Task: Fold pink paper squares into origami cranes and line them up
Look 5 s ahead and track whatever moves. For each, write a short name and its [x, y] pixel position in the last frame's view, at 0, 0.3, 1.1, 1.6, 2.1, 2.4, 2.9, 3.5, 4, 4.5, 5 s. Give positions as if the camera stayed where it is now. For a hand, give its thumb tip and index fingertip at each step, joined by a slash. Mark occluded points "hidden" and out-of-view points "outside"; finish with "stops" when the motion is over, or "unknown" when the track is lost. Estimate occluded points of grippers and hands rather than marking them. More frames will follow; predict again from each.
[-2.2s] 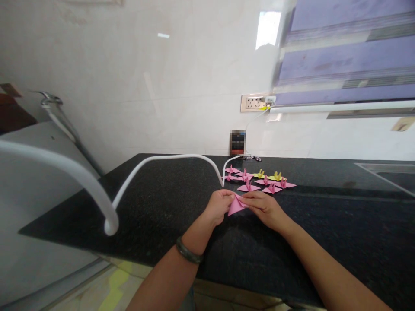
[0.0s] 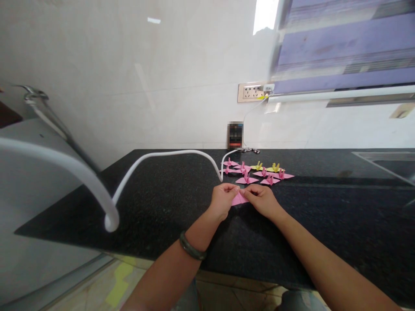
partly folded pink origami paper: [239, 199] [239, 198] [235, 193] [239, 188] [242, 185] [241, 185] [243, 188] [242, 189] [246, 192] [246, 198] [248, 198]
left hand: [240, 189]/[240, 189] [240, 189]/[240, 189] [234, 186]/[234, 186] [236, 184]/[235, 187] [236, 182]/[240, 193] [235, 180]/[243, 194] [235, 181]/[244, 195] [235, 182]/[243, 195] [239, 186]/[243, 200] [242, 187]/[247, 202] [244, 188]/[247, 201]
right hand: [243, 192]/[245, 198] [243, 192]/[246, 199] [243, 193]/[248, 200] [244, 192]/[246, 196] [250, 187]/[245, 194] [249, 188]/[244, 195] [247, 191]/[245, 197] [248, 192]/[244, 192] [247, 194]/[245, 193] [251, 196]/[244, 196] [249, 198]/[245, 194]

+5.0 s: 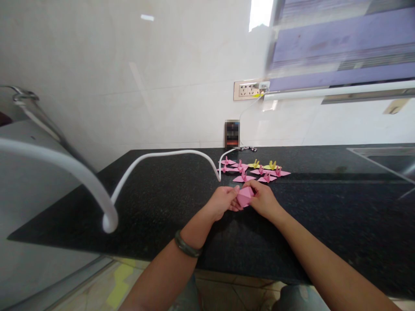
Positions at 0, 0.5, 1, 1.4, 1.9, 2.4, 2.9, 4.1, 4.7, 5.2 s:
partly folded pink origami paper: [245, 196] [247, 197] [249, 199] [248, 198] [243, 187] [245, 186] [244, 191] [237, 195] [239, 191] [234, 195]
left hand: [241, 187]/[244, 199] [241, 189]/[241, 198] [245, 195]/[243, 197] [243, 191]/[241, 197] [239, 187]/[239, 194] [246, 196]/[241, 201] [245, 192]/[240, 198] [236, 185]/[237, 185] [234, 184]/[239, 186] [233, 187]/[236, 187]
right hand: [246, 196]/[242, 192] [242, 196]/[244, 194] [242, 200]/[245, 194] [243, 196]/[244, 193] [246, 186]/[246, 188] [244, 188]/[244, 191] [247, 185]/[245, 190] [242, 189]/[245, 197] [244, 189]/[241, 184] [244, 198]/[233, 192]

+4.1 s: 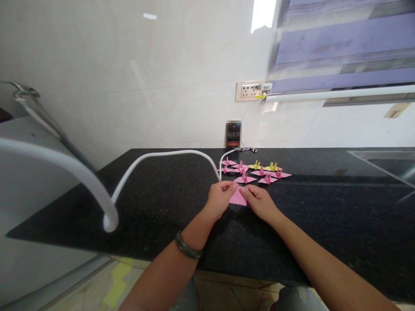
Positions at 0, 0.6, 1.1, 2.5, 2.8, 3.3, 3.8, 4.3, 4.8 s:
partly folded pink origami paper: [238, 196] [240, 192] [235, 196] [236, 199] [236, 200] [248, 197] [237, 188] stops
left hand: [237, 186]/[238, 186] [235, 185]/[240, 187] [235, 188]/[237, 188] [239, 191]/[239, 190] [240, 192]/[239, 195] [245, 197]/[246, 202] [237, 188]/[238, 193] [238, 189]/[239, 195] [240, 189]/[242, 196]
right hand: [243, 191]/[246, 198] [245, 190]/[242, 185] [245, 199]/[234, 193] [240, 197]/[244, 203] [240, 199]/[245, 204] [247, 188]/[249, 195] [247, 195]/[241, 189] [243, 191]/[240, 191] [243, 190]/[242, 191]

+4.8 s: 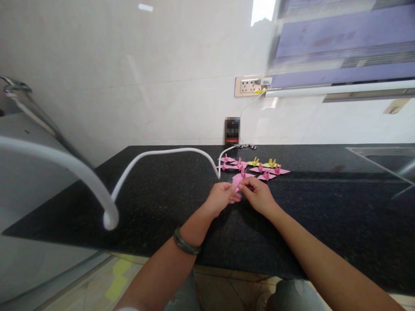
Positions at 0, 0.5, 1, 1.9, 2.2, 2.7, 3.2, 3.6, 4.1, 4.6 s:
partly folded pink origami paper: [237, 182] [237, 182] [238, 182] [238, 183] [238, 184] [241, 184] [242, 184] [240, 190] [238, 190] [240, 194]
left hand: [239, 185]/[240, 193] [236, 186]/[238, 191] [238, 186]/[239, 194] [241, 190]/[241, 198] [241, 189]/[242, 196] [242, 192]/[241, 198] [243, 192]/[243, 199] [239, 186]/[239, 183] [236, 185]/[234, 184] [239, 190]/[237, 187]

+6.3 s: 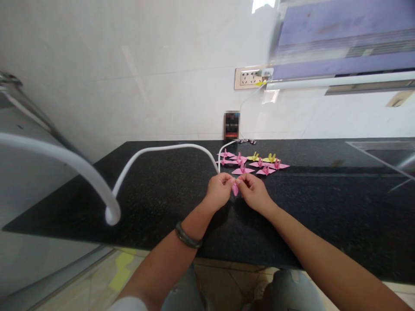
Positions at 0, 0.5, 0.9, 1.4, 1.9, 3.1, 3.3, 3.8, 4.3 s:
partly folded pink origami paper: [235, 187] [237, 184] [237, 184] [238, 178] [244, 181] [238, 191] stops
left hand: [235, 181]/[235, 183] [242, 183]/[241, 186] [240, 186]/[238, 191] [239, 180]/[238, 186] [243, 183]/[245, 192] [237, 185]/[235, 183] [236, 180]/[237, 183] [237, 183]/[236, 183] [237, 184]/[237, 187]
right hand: [239, 182]/[238, 185] [242, 180]/[241, 184] [240, 182]/[240, 186] [245, 176]/[243, 175] [246, 180]/[245, 180] [241, 184]/[239, 183] [243, 185]/[240, 183] [239, 185]/[238, 188] [240, 185]/[240, 190]

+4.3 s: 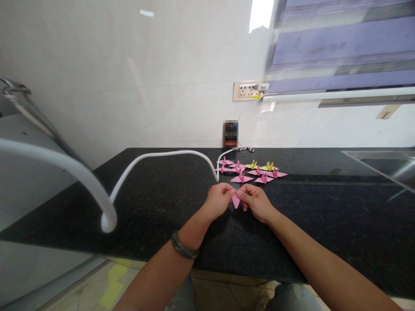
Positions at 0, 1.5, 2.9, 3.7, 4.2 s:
partly folded pink origami paper: [235, 199] [233, 193] [236, 187] [236, 190] [237, 195]
left hand: [236, 191]/[236, 194] [231, 185]/[233, 184] [236, 191]/[236, 188] [231, 183]/[236, 190] [235, 185]/[237, 193]
right hand: [238, 193]/[239, 197] [236, 199]/[234, 193] [244, 187]/[241, 183] [243, 188]/[240, 191] [241, 191]/[238, 195]

